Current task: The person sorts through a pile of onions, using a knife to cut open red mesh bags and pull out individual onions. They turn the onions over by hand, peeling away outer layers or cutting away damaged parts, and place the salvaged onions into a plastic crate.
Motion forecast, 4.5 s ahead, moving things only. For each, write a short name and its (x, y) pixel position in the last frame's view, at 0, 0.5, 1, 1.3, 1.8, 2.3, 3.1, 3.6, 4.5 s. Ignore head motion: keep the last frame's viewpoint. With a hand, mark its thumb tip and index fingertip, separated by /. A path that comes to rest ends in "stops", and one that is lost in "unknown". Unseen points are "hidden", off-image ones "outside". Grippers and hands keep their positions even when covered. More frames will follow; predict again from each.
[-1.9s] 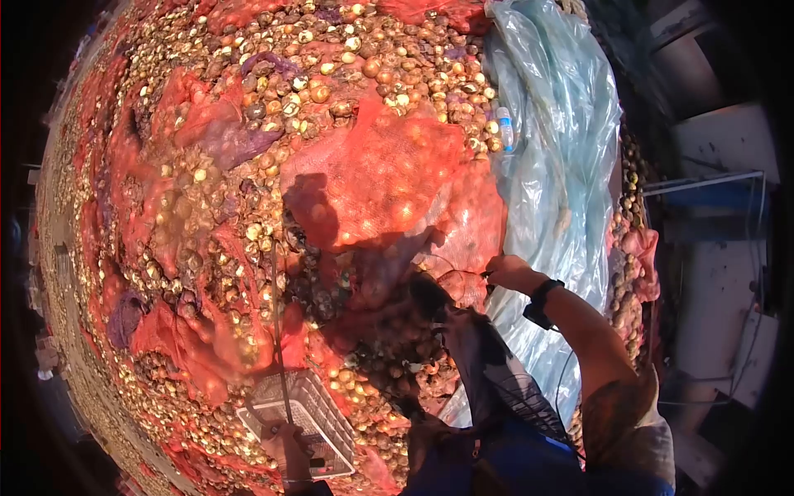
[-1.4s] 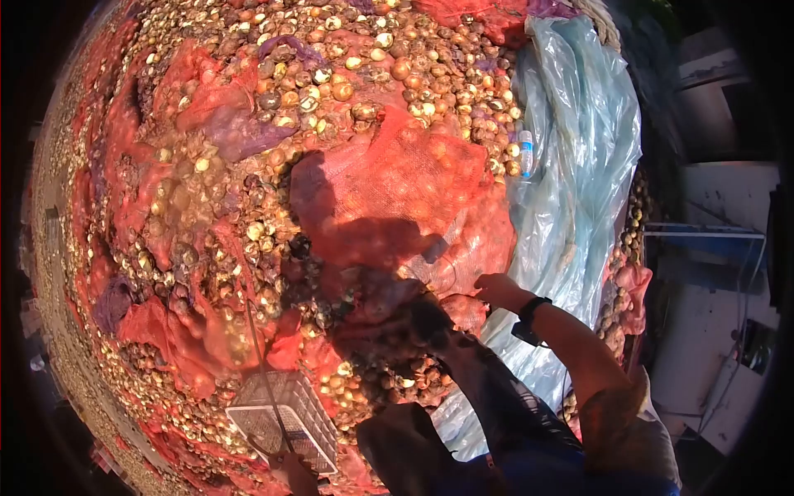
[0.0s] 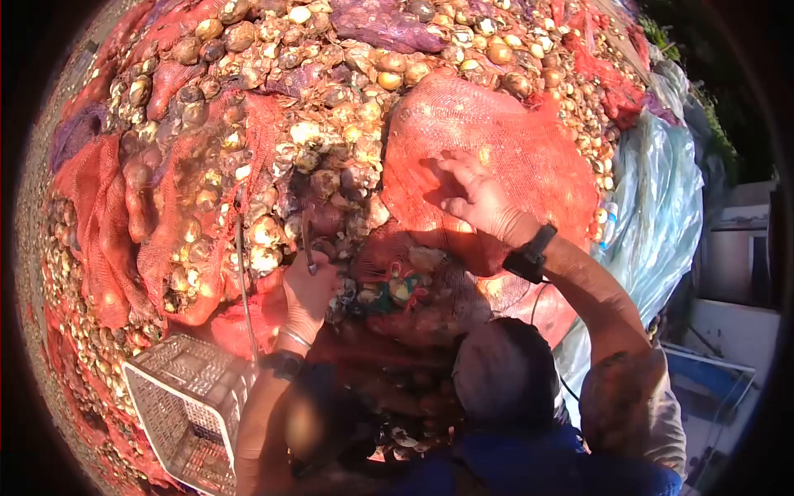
small knife: (308, 246) (372, 223) (402, 205) (408, 207) (335, 254) (527, 224) (397, 274) (514, 237) (475, 238)
red mesh onion bag: (484, 167) (481, 185) (481, 183) (482, 184) (481, 182) (487, 179) (491, 187) (495, 188) (490, 180)
left hand: (329, 270)/(328, 264) (388, 247)/(384, 240) (426, 225)/(416, 220) (429, 230)/(418, 223) (333, 296)/(343, 275) (512, 243)/(508, 231) (383, 288)/(383, 278) (490, 243)/(489, 239) (447, 250)/(445, 240)
right hand: (451, 208)/(444, 171) (539, 264)/(523, 271) (515, 253)/(508, 261) (527, 274)/(520, 278) (543, 262)/(542, 265) (535, 277)/(531, 273) (547, 262)/(545, 228) (576, 277)/(586, 276) (515, 275)/(513, 238)

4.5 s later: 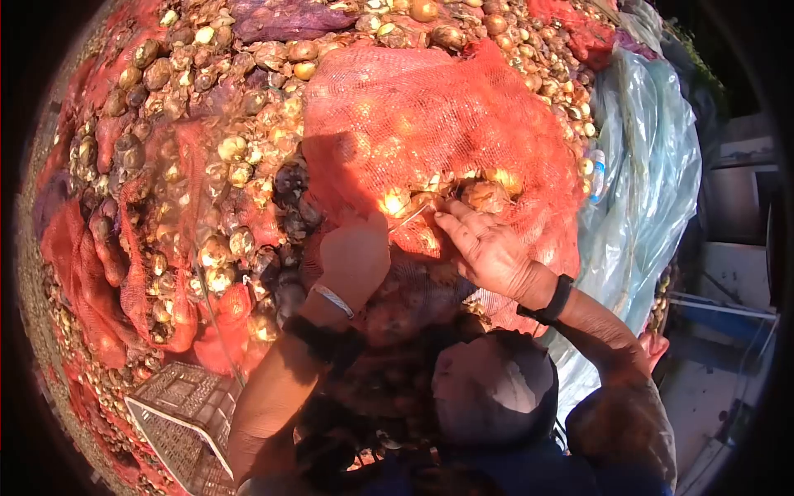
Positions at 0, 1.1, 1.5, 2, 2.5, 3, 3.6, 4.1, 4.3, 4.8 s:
small knife: (404, 221) (257, 275) (241, 287) (244, 290) stops
red mesh onion bag: (434, 149) (439, 165) (440, 150) (412, 138) (412, 138) (412, 138) (413, 136) (423, 134) stops
large brown-patched onion: (486, 198) (486, 198) (486, 198) (471, 198) (463, 203) (296, 258) hidden hidden hidden hidden
golden onion: hidden (382, 253) (382, 253) (382, 253) (378, 246) (185, 361) hidden hidden hidden hidden
left hand: (375, 241)/(369, 230) (248, 293)/(246, 285) (252, 306)/(242, 305) (305, 268)/(299, 249) (396, 266)/(393, 241) (195, 369)/(177, 345) (188, 355)/(173, 332) (350, 180)/(333, 145) (319, 150)/(307, 115) (306, 184)/(298, 162)
right hand: (462, 257)/(443, 214) (490, 299)/(477, 293) (519, 205)/(527, 168) (476, 219)/(464, 176) (466, 233)/(473, 158) (327, 250)/(289, 209) (352, 168)/(352, 170) (422, 84)/(417, 50) (401, 91)/(394, 57) (401, 195)/(365, 151)

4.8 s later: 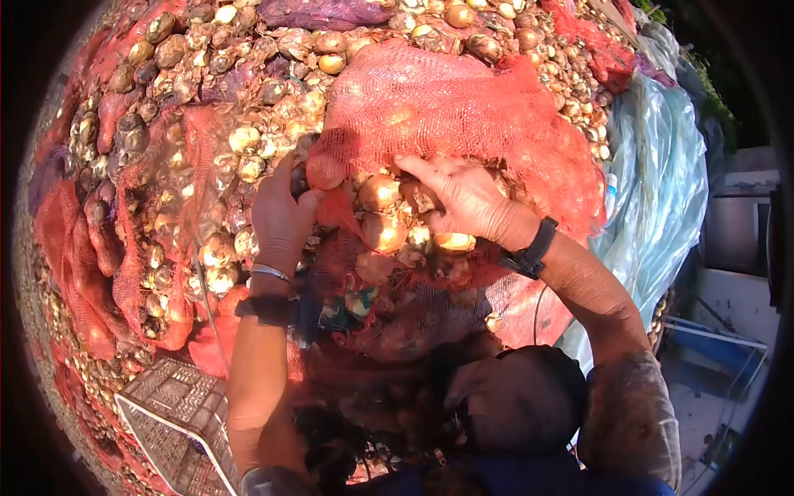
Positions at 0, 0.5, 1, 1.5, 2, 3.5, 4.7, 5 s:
red mesh onion bag: (453, 149) (452, 148) (452, 148) (452, 148) (452, 148) (487, 134) (461, 148) (466, 155)
flaky golden onion: (454, 238) (520, 247) (491, 277) outside hidden hidden hidden hidden
tan onion: (383, 232) (383, 227) (431, 254) hidden hidden hidden hidden hidden
left hand: (332, 190)/(325, 164) (396, 245)/(390, 212) (439, 258)/(429, 224) (133, 493)/(123, 468) (223, 371)/(210, 344) (505, 205)/(519, 187) (168, 455)/(147, 434) (234, 373)/(232, 339)
right hand: (434, 211)/(403, 162) (508, 212)/(489, 198) (470, 247)/(450, 238) (137, 495)/(135, 484) (394, 244)/(389, 248) (540, 153)/(548, 159) (499, 198)/(510, 181) (505, 204)/(504, 191)

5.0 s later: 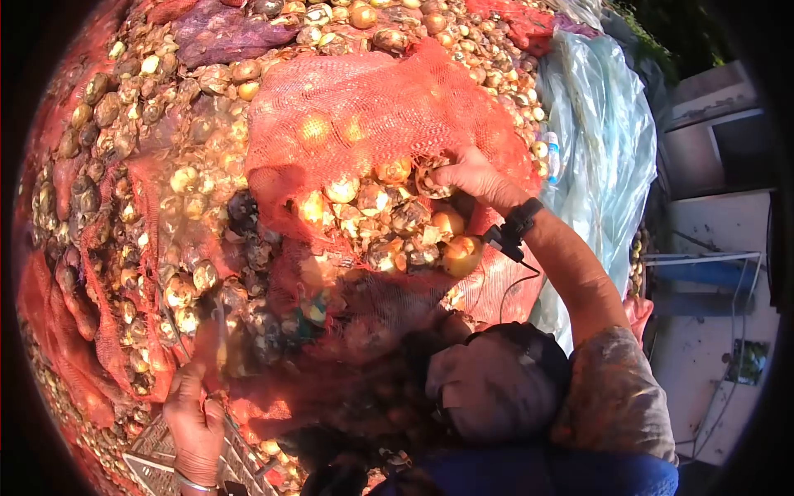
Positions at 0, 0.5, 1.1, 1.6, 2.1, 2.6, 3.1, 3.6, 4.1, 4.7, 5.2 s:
red mesh onion bag: (385, 143) (405, 143) (398, 140) (398, 140) (379, 135) (349, 132) (362, 131) (372, 122) (351, 99) (351, 107) (346, 117)
yellow-brown onion: (462, 255) (463, 237) (448, 270) (417, 263) (371, 262) (338, 251) hidden hidden hidden hidden hidden
left hand: (207, 396)/(197, 362) (482, 257)/(490, 235) (466, 286)/(475, 270) (429, 274)/(436, 255) (393, 275)/(391, 270) (321, 276)/(317, 231) outside (296, 260)/(297, 236) (264, 102)/(266, 111) (288, 154)/(283, 140) (332, 188)/(319, 162)
right hand: (431, 178)/(429, 167) (497, 222)/(502, 201) (460, 221)/(470, 201) (493, 185)/(469, 184) (406, 204)/(405, 194) (353, 79)/(331, 47) (363, 180)/(370, 177) (376, 150)/(380, 142) (350, 60)/(356, 65) (344, 102)/(363, 115) (397, 93)/(390, 91)

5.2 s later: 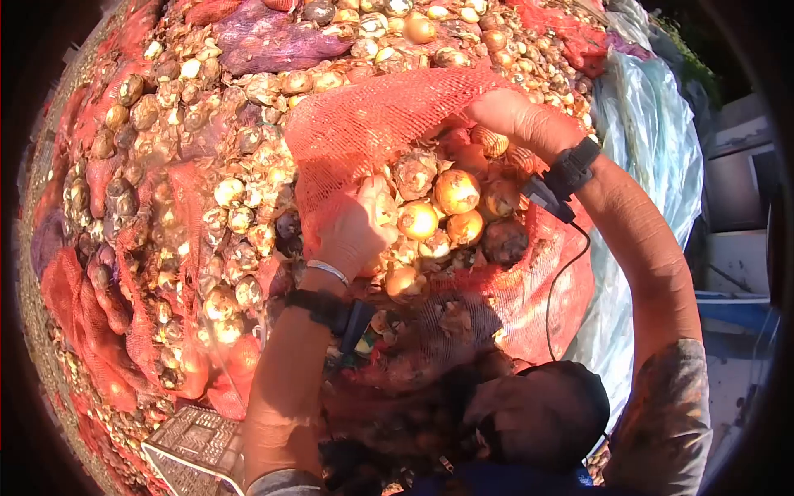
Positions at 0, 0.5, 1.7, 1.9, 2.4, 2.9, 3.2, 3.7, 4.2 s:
red mesh onion bag: (409, 155) (418, 172) (418, 172) (418, 172) (402, 163) (424, 157) (421, 160) (414, 149) (411, 152)
brown onion: hidden (444, 189) (185, 396) outside hidden hidden hidden hidden hidden
small golden onion: (417, 221) (367, 235) (164, 466) hidden hidden hidden hidden hidden hidden
left hand: (390, 227)/(377, 197) (367, 233)/(367, 243) (172, 472)/(157, 447) outside (318, 366)/(316, 338) (358, 169)/(349, 127) (326, 139)/(311, 103) (337, 157)/(335, 123) (353, 146)/(346, 127)
right hand: (465, 133)/(457, 128) (447, 205)/(442, 177) (195, 428)/(176, 370) (177, 492)/(139, 430) (484, 118)/(483, 120) (483, 147)/(480, 137) (469, 141)/(471, 137) (431, 104)/(426, 115) (417, 117)/(419, 100)

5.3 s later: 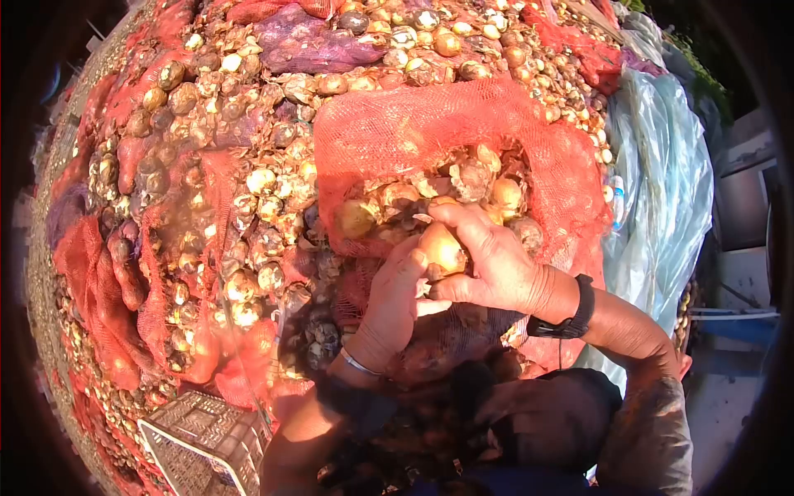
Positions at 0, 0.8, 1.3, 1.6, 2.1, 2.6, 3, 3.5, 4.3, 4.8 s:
red mesh onion bag: (453, 155) (429, 160) (429, 159) (429, 159) (429, 159) (429, 159) (429, 159) (429, 159) (439, 153) (491, 160)
pale yellow onion: hidden (454, 195) (450, 186) (432, 213) (458, 125) (458, 125) (458, 125) (458, 125) (458, 125) hidden
papery brown onion: hidden hidden hidden hidden hidden hidden (379, 196) (459, 165) (450, 169) hidden
left hand: (410, 261)/(422, 249) (155, 451)/(142, 444) (284, 386)/(281, 364) (388, 318)/(385, 294) (366, 286)/(358, 248) (366, 287)/(368, 274) (340, 245)/(334, 221) (375, 251)/(366, 223) (187, 476)/(155, 454) (315, 349)/(310, 317)
right hand: (444, 286)/(438, 211) (520, 147)/(515, 129) (464, 211)/(450, 187) (448, 216)/(432, 197) (433, 187)/(433, 182) (462, 187)/(463, 170) (401, 220)/(379, 199) (461, 162)/(451, 152) (334, 163)/(344, 159) (611, 125)/(607, 105)

